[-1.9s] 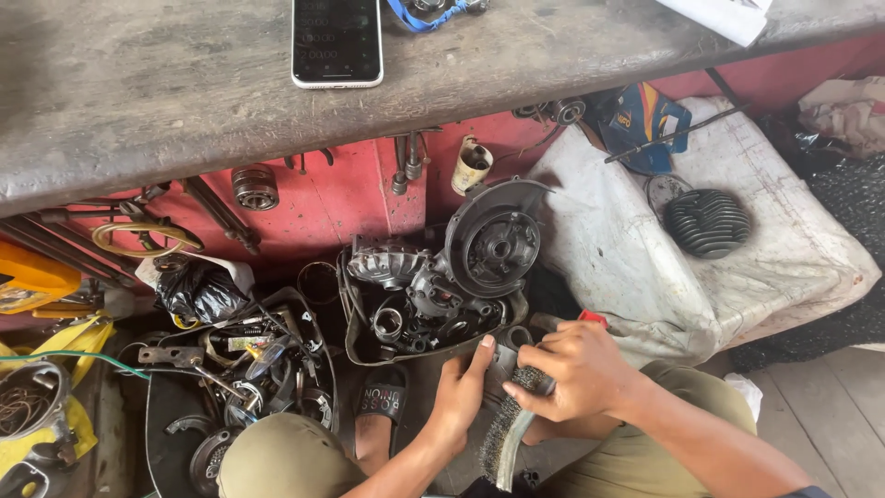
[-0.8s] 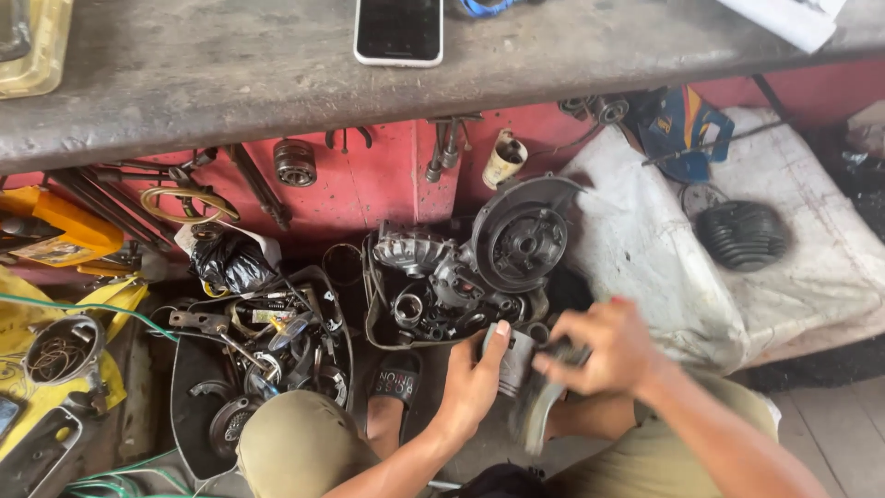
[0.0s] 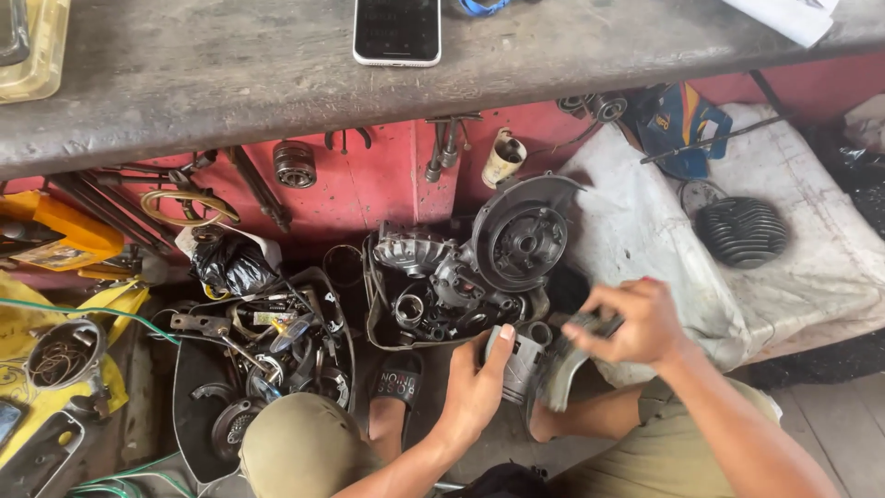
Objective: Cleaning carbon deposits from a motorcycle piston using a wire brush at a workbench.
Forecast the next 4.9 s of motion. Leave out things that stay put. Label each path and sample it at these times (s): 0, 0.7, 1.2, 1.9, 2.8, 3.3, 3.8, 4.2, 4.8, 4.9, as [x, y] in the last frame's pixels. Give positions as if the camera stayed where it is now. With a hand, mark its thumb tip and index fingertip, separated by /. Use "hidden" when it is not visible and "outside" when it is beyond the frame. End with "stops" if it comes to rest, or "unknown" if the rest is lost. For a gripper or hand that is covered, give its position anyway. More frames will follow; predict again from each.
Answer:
silver metal piston: [516, 364] [523, 363] [516, 365] [518, 364] [519, 363] [515, 356] [510, 349] [504, 335] [499, 316] [496, 313]
wire brush with red-tipped handle: [575, 346] [572, 349] [547, 395] [552, 384] [552, 386] [553, 375] [540, 387] [536, 374] [585, 305] [589, 299]
left hand: [507, 327]/[499, 367] [514, 334]/[511, 369] [512, 334]/[507, 368] [513, 334]/[511, 366] [513, 332]/[513, 365] [507, 328]/[496, 366] [503, 320]/[505, 346] [492, 313]/[500, 326] [490, 285]/[474, 295] [488, 281]/[474, 291]
right hand: [561, 337]/[581, 327] [558, 344]/[580, 330] [535, 376]/[564, 357] [538, 373]/[568, 355] [541, 364]/[567, 351] [536, 363]/[567, 349] [522, 373]/[550, 352] [522, 363]/[549, 342] [584, 271]/[587, 287] [597, 262]/[597, 283]

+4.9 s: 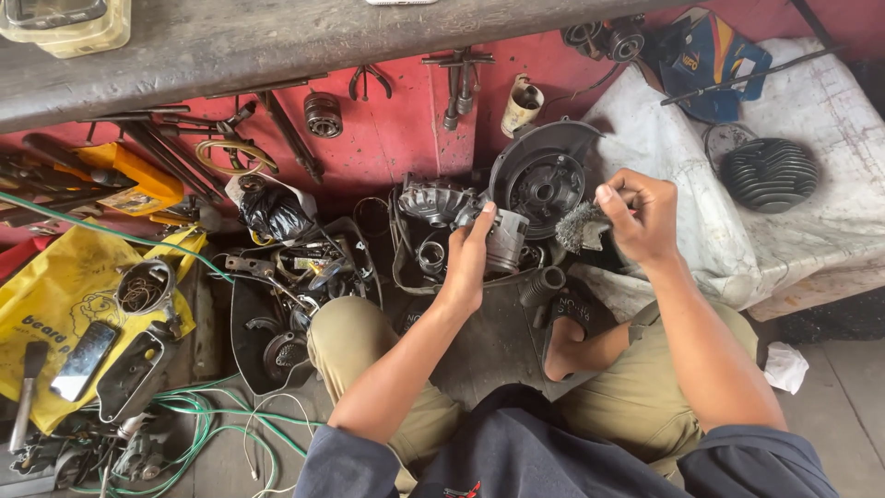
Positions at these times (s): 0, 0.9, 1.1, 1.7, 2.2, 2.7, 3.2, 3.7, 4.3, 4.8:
silver metal piston: [505, 239] [506, 235] [507, 237] [511, 238] [506, 230] [492, 214] [506, 210] [513, 202] [523, 197] [524, 196]
wire brush with red-tipped handle: [590, 223] [591, 219] [588, 220] [585, 219] [563, 218] [532, 398] [537, 444] [540, 465] [543, 471] [552, 446]
left hand: [495, 206]/[487, 223] [500, 200]/[511, 220] [502, 202]/[512, 221] [505, 202]/[512, 222] [493, 196]/[507, 220] [472, 182]/[501, 201] [487, 179]/[517, 200] [494, 173]/[524, 192] [503, 166]/[527, 191] [503, 165]/[534, 189]
right hand: [599, 186]/[600, 208] [603, 185]/[607, 208] [600, 186]/[605, 206] [595, 187]/[602, 205] [586, 194]/[567, 215] [548, 423]/[553, 421] [565, 489]/[575, 486] outside outside [567, 481]/[567, 474]

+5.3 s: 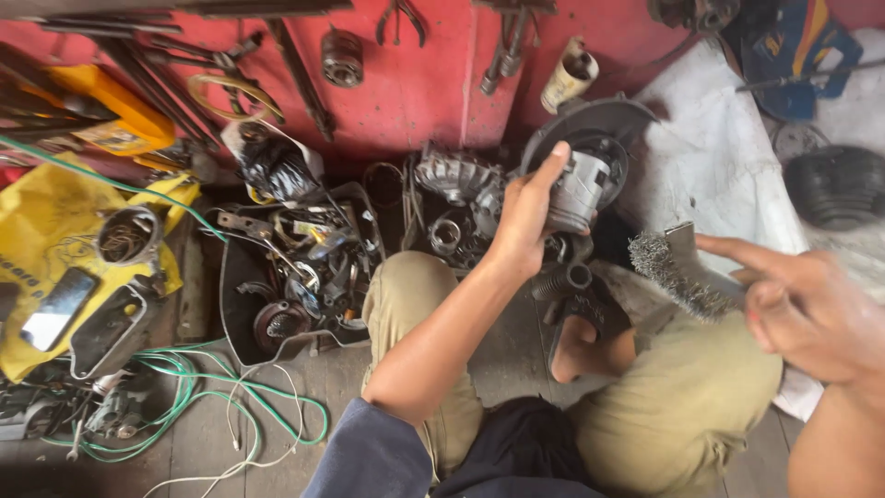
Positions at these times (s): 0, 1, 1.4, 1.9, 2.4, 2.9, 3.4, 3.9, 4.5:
silver metal piston: [577, 191] [570, 211] [572, 212] [571, 216] [572, 222] [571, 219] [574, 224] stops
wire brush with red-tipped handle: [691, 274] [612, 251] [621, 247] [633, 243] [621, 252] [610, 264] [640, 246] [605, 270] [618, 252]
left hand: [566, 148]/[589, 177] [597, 194]/[589, 214] [599, 200]/[593, 216] [593, 198]/[582, 195] [593, 205]/[582, 198] [594, 205]/[588, 214] [594, 205]/[582, 200] [596, 207]/[585, 209] [599, 208]/[590, 206]
right hand: [755, 291]/[698, 247] [609, 268]/[629, 201] [613, 273]/[641, 206] [625, 272]/[662, 208] [615, 283]/[644, 216] [607, 291]/[635, 219] [627, 277]/[659, 202] [598, 296]/[626, 198] [611, 285]/[644, 190]

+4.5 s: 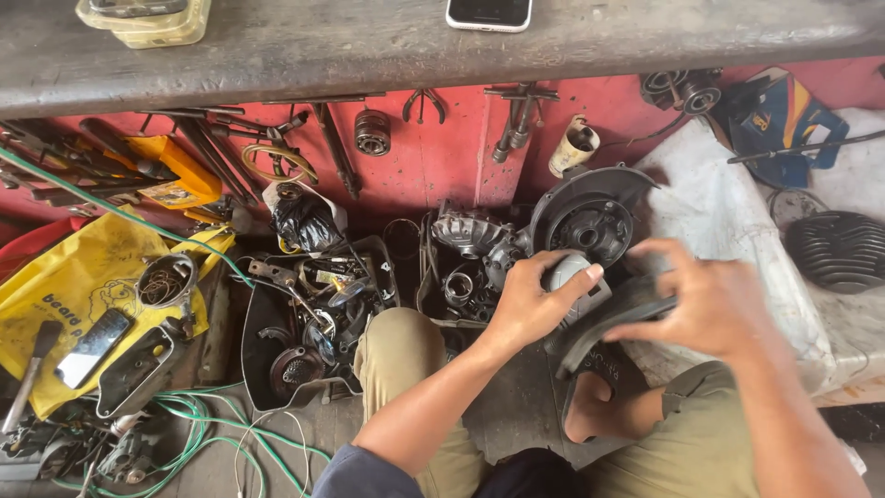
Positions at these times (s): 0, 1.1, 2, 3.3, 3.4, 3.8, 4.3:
wire brush with red-tipped handle: [619, 311] [608, 320] [606, 317] [617, 329] [637, 310] [620, 326] [639, 315]
left hand: [596, 272]/[589, 268] [593, 267]/[581, 255] [595, 266]/[578, 247] [599, 276]/[592, 271] [599, 276]/[591, 272] [604, 277]/[593, 273] [599, 271]/[601, 274]
right hand: [614, 343]/[641, 254] [609, 350]/[631, 258] [600, 348]/[631, 255] [607, 357]/[638, 280] [625, 342]/[662, 272] [615, 351]/[647, 281] [627, 350]/[659, 274]

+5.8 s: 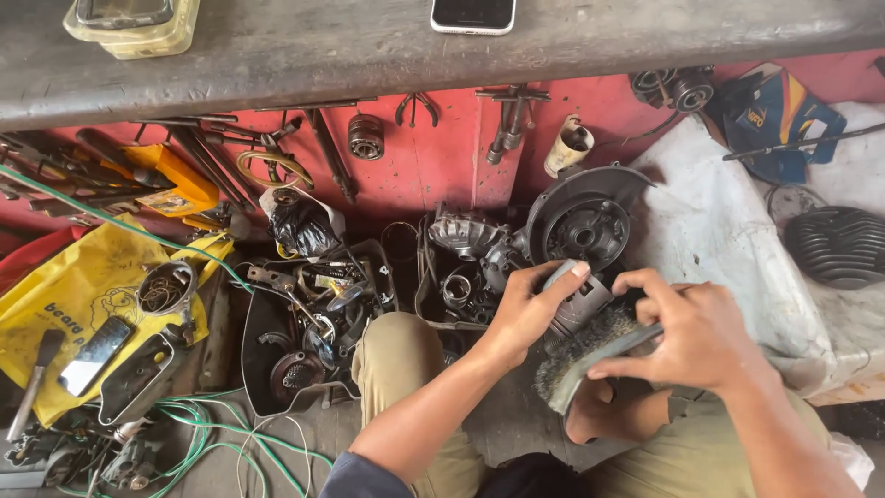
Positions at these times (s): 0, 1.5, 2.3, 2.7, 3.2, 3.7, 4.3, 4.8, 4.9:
silver metal piston: [577, 297] [556, 273] [564, 271] [568, 263] [577, 272] [572, 258] [582, 263] stops
wire brush with red-tipped handle: [606, 346] [626, 298] [603, 317] [619, 296] [634, 283] [630, 286] [637, 290] [637, 287] [634, 294]
left hand: [584, 263]/[589, 286] [564, 249]/[562, 248] [535, 243]/[552, 257] [540, 244]/[574, 255] [550, 265]/[575, 274] [555, 259]/[557, 279] [562, 264]/[591, 271] [561, 261]/[598, 271] [564, 267]/[590, 273]
right hand: [602, 370]/[628, 286] [623, 323]/[663, 273] [605, 328]/[632, 278] [618, 316]/[643, 268] [632, 298]/[668, 258] [636, 297]/[658, 256] [652, 304]/[669, 257] [652, 302]/[670, 254] [649, 309]/[665, 258]

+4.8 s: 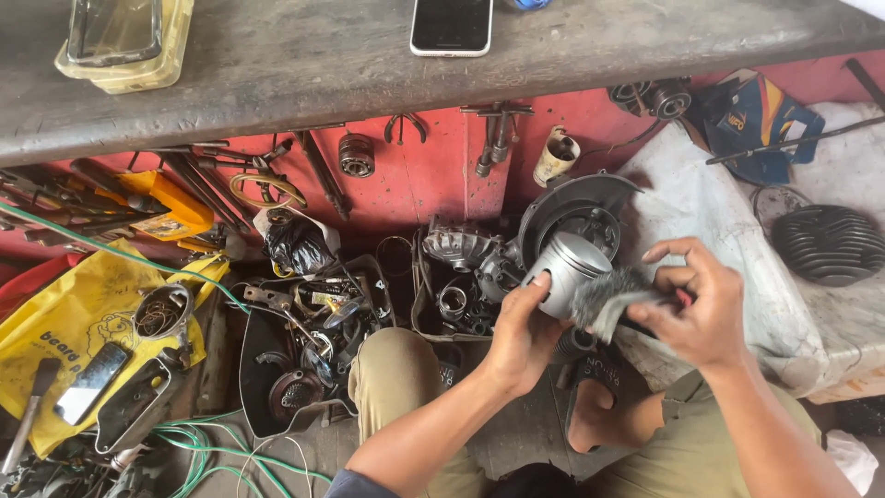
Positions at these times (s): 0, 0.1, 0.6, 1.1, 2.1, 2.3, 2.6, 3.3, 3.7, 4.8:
silver metal piston: [568, 273] [569, 276] [554, 275] [572, 299] [568, 314] [569, 318] [569, 312] [564, 311] [542, 293] [552, 277]
wire brush with red-tipped handle: [622, 296] [620, 303] [616, 303] [631, 264] [618, 291] [630, 312] [625, 313] [615, 277] [617, 290] [602, 317]
left hand: [547, 274]/[583, 282] [550, 280]/[576, 284] [559, 297]/[565, 283] [579, 325]/[571, 316] [594, 336]/[552, 314] [591, 349]/[558, 314] [585, 339]/[559, 307] [549, 303]/[543, 305] [547, 283]/[528, 304] [541, 269]/[539, 303]
right hand: [637, 310]/[653, 262] [634, 318]/[649, 266] [629, 314]/[644, 266] [649, 278]/[653, 261] [638, 292]/[629, 282] [651, 307]/[632, 292] [646, 311]/[630, 289] [628, 285]/[638, 269] [618, 313]/[640, 269] [595, 341]/[632, 269]

